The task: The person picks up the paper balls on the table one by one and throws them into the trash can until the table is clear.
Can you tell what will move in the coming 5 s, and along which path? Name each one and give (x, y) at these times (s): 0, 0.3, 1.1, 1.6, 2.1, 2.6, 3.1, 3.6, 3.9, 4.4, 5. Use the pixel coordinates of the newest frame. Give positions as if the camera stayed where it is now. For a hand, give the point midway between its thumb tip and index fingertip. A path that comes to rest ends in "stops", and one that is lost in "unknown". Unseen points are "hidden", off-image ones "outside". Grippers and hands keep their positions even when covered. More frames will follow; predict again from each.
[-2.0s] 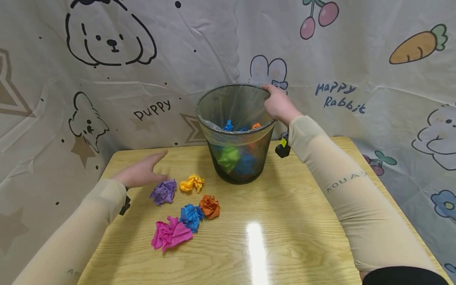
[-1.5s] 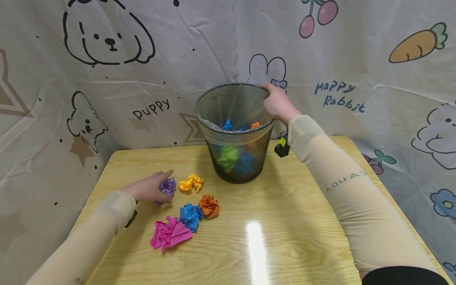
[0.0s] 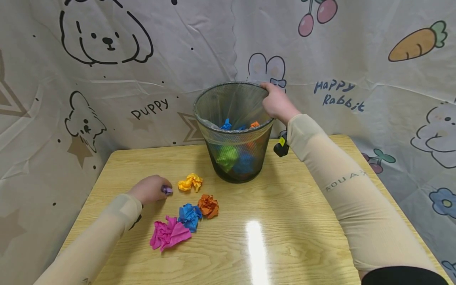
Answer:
purple paper ball: (166, 190) (165, 191) (160, 181) (157, 162) (158, 137) (165, 110) (189, 97) (216, 101) (221, 103) (227, 107) (246, 151)
left hand: (169, 191) (167, 192) (161, 180) (160, 162) (161, 138) (168, 112) (190, 99) (216, 103) (221, 107) (230, 108) (227, 100)

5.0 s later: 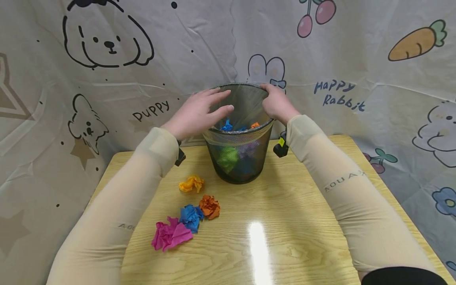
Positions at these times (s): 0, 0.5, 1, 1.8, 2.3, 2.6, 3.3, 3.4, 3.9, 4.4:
left hand: (226, 101) (204, 96) (180, 109) (190, 159) (195, 179) (194, 183) stops

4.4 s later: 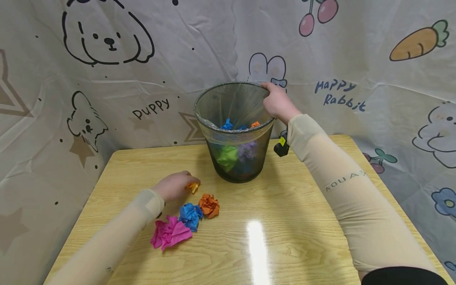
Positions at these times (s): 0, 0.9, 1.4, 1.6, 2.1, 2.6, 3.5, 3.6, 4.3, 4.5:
yellow paper ball: (192, 187) (170, 159) (156, 135) (149, 123) (142, 108) (166, 96) (221, 100) (222, 100) (230, 108) (230, 116)
left hand: (192, 184) (172, 158) (159, 135) (153, 124) (147, 107) (170, 96) (222, 100) (222, 100) (229, 106) (231, 105)

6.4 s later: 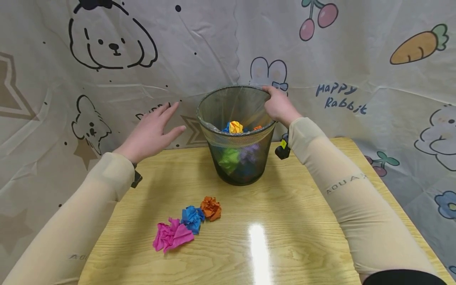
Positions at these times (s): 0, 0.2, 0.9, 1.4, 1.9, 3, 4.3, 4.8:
orange paper ball: (211, 208) (211, 208) (211, 208) (211, 208) (215, 211) (217, 203) (221, 164) (221, 137)
left hand: (179, 116) (181, 131) (205, 176) (219, 200) (218, 207) (218, 202) (225, 166) (226, 141)

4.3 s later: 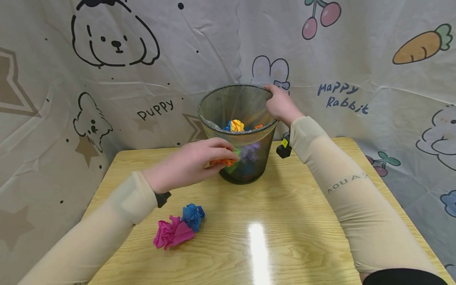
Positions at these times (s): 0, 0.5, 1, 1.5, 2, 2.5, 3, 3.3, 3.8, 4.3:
orange paper ball: (223, 162) (223, 135) (219, 110) (218, 102) (223, 108) (225, 110) (244, 129) stops
left hand: (226, 164) (227, 139) (224, 114) (221, 106) (227, 111) (228, 112) (226, 104) (220, 102) (201, 107) (188, 127)

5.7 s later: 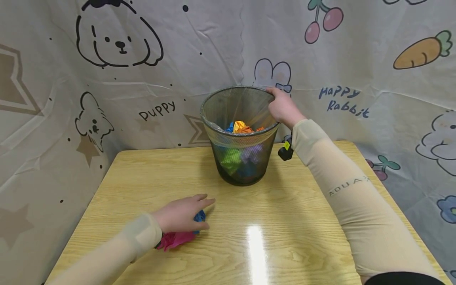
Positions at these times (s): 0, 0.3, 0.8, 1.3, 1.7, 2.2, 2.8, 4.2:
blue paper ball: (199, 217) (200, 219) (200, 220) (201, 212) (200, 204) (195, 186) (192, 170) (200, 106)
left hand: (209, 209) (207, 215) (202, 218) (204, 209) (202, 203) (200, 185) (197, 170) (206, 108)

